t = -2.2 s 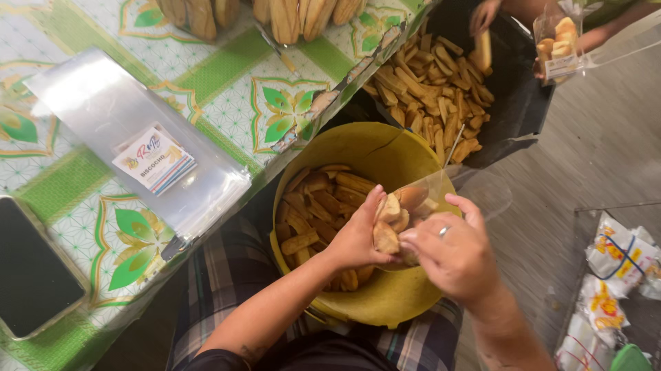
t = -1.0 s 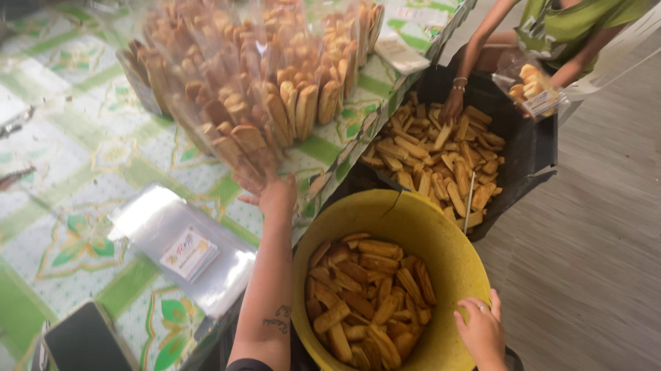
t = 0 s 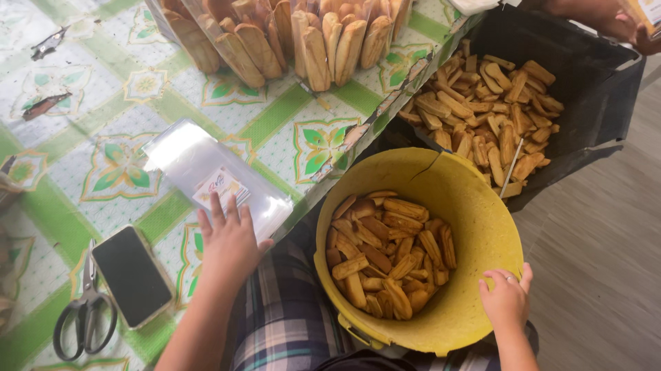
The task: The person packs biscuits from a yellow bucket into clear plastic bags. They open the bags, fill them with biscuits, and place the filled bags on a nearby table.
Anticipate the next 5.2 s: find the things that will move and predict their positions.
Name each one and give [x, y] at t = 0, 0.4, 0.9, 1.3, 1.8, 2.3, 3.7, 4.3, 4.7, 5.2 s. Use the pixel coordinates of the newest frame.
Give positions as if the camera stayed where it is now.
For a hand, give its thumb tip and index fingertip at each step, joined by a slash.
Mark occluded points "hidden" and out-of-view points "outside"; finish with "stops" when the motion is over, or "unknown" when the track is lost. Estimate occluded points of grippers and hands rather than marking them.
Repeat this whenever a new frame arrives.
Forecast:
clear plastic bag with label: [217, 182] [211, 188] [416, 233] [410, 268] [373, 238] [373, 249] [370, 242] [408, 218] [406, 245] [421, 267]
left hand: [267, 244]/[240, 208] [251, 238]/[248, 223] [410, 289]/[418, 279] [392, 257]/[374, 221] [378, 232]/[376, 247] [388, 264]/[397, 272] [379, 266]/[376, 256] [367, 220]/[375, 222] [389, 246]/[400, 229] [433, 313]/[467, 282]
right hand: [482, 281]/[487, 275] [477, 268]/[479, 262] [443, 245]/[432, 237] [456, 271]/[442, 264] [361, 260]/[379, 240] [370, 286]/[387, 247] [377, 275]/[368, 266] [448, 236]/[442, 242] [409, 258]/[408, 257] [387, 250]/[401, 234]

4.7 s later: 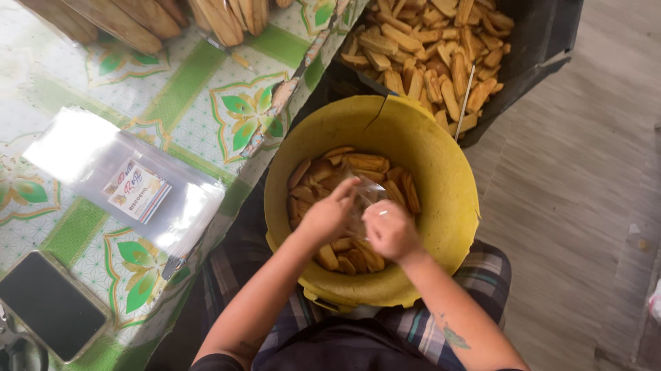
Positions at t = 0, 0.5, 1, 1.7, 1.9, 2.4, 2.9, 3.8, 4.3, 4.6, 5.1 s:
clear plastic bag with label: [362, 204] [385, 221] [384, 234] [391, 246] [390, 250] [393, 235] [394, 224] [400, 222] stops
left hand: [346, 208]/[355, 188] [396, 268]/[427, 230] [346, 233]/[358, 190] [359, 239]/[363, 199] [345, 233]/[376, 212] [374, 228]/[371, 201] [375, 225]/[377, 197] [379, 210]/[388, 193] [384, 214]/[389, 185] [392, 221]/[392, 188] [383, 224]/[382, 186]
right hand: [369, 216]/[367, 215] [354, 207]/[365, 188] [354, 252]/[351, 208] [357, 239]/[354, 240] [365, 243]/[360, 242] [373, 228]/[367, 229] [372, 215]/[364, 218] [374, 220]/[371, 214] [381, 222]/[375, 213] [379, 219]/[374, 212] [384, 221]/[378, 217]

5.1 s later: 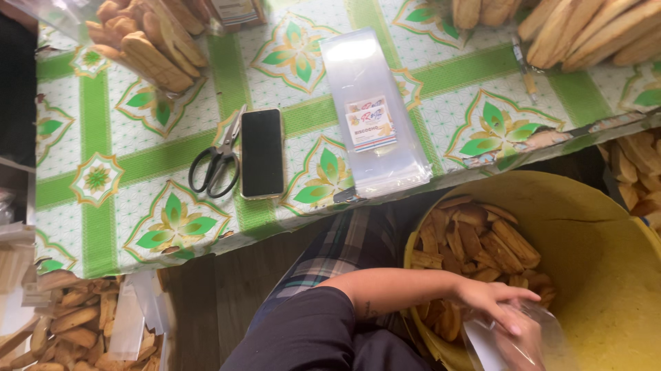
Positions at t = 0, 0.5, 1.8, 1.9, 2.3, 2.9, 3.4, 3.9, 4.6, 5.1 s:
clear plastic bag with label: [514, 340] [515, 353] [575, 205] [578, 206] [578, 221] [584, 221] [587, 221] [588, 221] [583, 217] [596, 218]
left hand: [513, 332]/[537, 301] [517, 341]/[537, 311] [478, 162]/[499, 175] [479, 164]/[499, 177] [485, 169]/[501, 177] [493, 174]/[504, 181] stops
right hand: [493, 317]/[490, 306] [488, 314]/[489, 300] [461, 283]/[467, 279] [471, 272]/[483, 268] [441, 268]/[451, 264] [460, 267]/[461, 272] [407, 271]/[434, 265] [449, 267]/[464, 262] [468, 266]/[480, 266] [475, 255]/[494, 256]

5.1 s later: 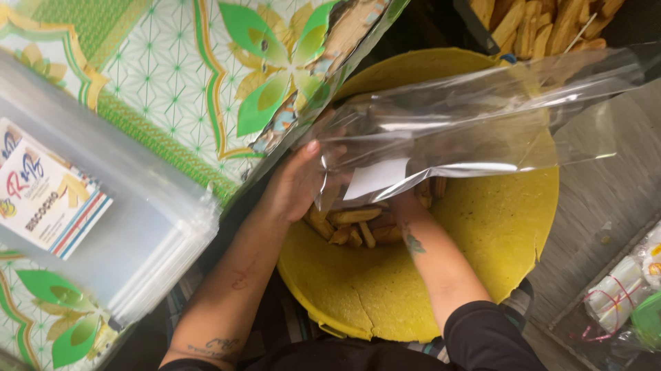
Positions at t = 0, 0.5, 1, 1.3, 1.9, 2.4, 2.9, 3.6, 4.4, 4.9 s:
clear plastic bag with label: [465, 129] [472, 138] [466, 137] [460, 147] [459, 147] [462, 156] [431, 140] [414, 191] stops
handful of golden biscuits: hidden hidden hidden hidden hidden hidden [419, 208] [597, 267] [552, 263] [610, 262]
left hand: [314, 146]/[331, 115] [315, 145]/[333, 115] [313, 147]/[330, 115] [314, 151]/[329, 118] [316, 151]/[329, 118] [316, 168]/[329, 121] [314, 169]/[315, 111] [317, 182]/[344, 162] [308, 171]/[336, 145] [304, 168]/[338, 143]
right hand: [361, 170]/[378, 149] [345, 184]/[359, 163] [328, 213]/[332, 186] [391, 151]/[407, 129] [394, 160]/[408, 140] [333, 214]/[334, 190] [412, 223]/[404, 203] [569, 307]/[585, 221] [567, 299]/[555, 234] [640, 316]/[615, 216]

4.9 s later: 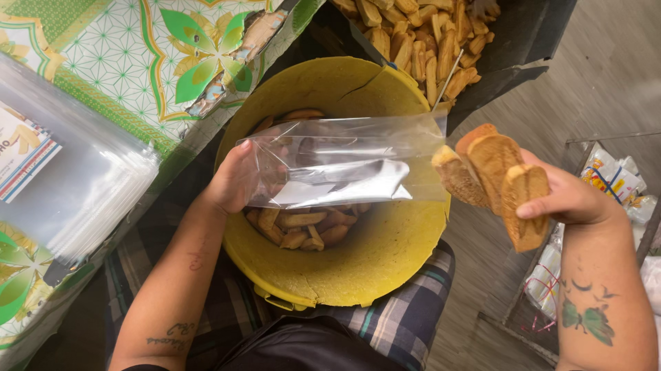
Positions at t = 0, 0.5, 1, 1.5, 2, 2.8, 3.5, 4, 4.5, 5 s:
clear plastic bag with label: [346, 161] [358, 185] [366, 188] [364, 170] [369, 193] [415, 219] [435, 210] [398, 98] [385, 89] [387, 91]
handful of golden biscuits: [494, 181] [414, 205] [416, 201] [443, 167] [393, 188] [384, 201] [380, 194] [350, 112] [325, 107] [331, 104]
left hand: [245, 141]/[278, 134] [275, 144]/[298, 134] [279, 140]/[306, 136] [271, 144]/[296, 121] [281, 153]/[309, 130] [324, 195]/[336, 143] [363, 231]/[366, 149] [293, 122]/[294, 67] [276, 104]/[293, 62] [277, 99]/[297, 63]
right hand: [520, 211]/[490, 150] [440, 230]/[418, 181] [432, 230]/[425, 188] [460, 207]/[462, 151] [422, 225]/[407, 178] [432, 246]/[416, 218] [402, 218]/[391, 172] [516, 118]/[520, 119] [359, 172]/[363, 175] [364, 147]/[368, 151]

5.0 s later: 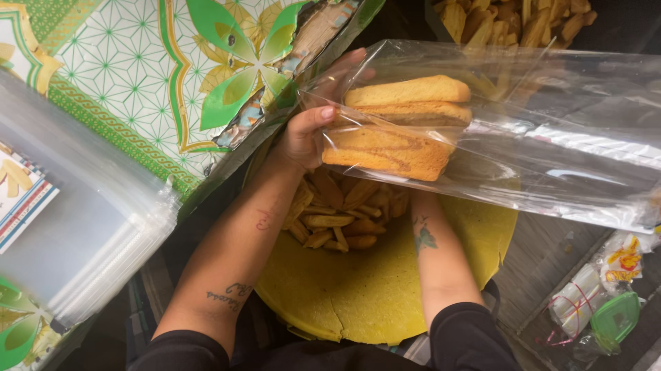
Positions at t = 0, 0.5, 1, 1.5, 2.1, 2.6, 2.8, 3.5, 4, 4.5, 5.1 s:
clear plastic bag with label: [480, 129] [476, 123] [481, 126] [476, 130] [482, 138] [483, 130] [482, 129] [467, 123] [453, 119] [458, 121] [468, 127]
handful of golden biscuits: [397, 128] [394, 123] [393, 125] [389, 129] [392, 128] [387, 129] [387, 130] [383, 128] [383, 126] [385, 125] [391, 127]
left hand: [330, 117]/[358, 57] [326, 112]/[356, 52] [324, 115]/[356, 56] [320, 113]/[355, 55] [322, 113]/[360, 58] [321, 113]/[356, 59] [322, 115]/[359, 62] [311, 117]/[349, 59] stops
right hand: [404, 140]/[406, 142] [381, 138]/[386, 138] [381, 147]/[390, 145] [359, 172]/[368, 161] [392, 142]/[405, 133] [391, 176]/[405, 163] [365, 163]/[376, 143] [319, 193]/[331, 164] [321, 189]/[335, 156] [297, 264]/[290, 232] [286, 181]/[296, 144]

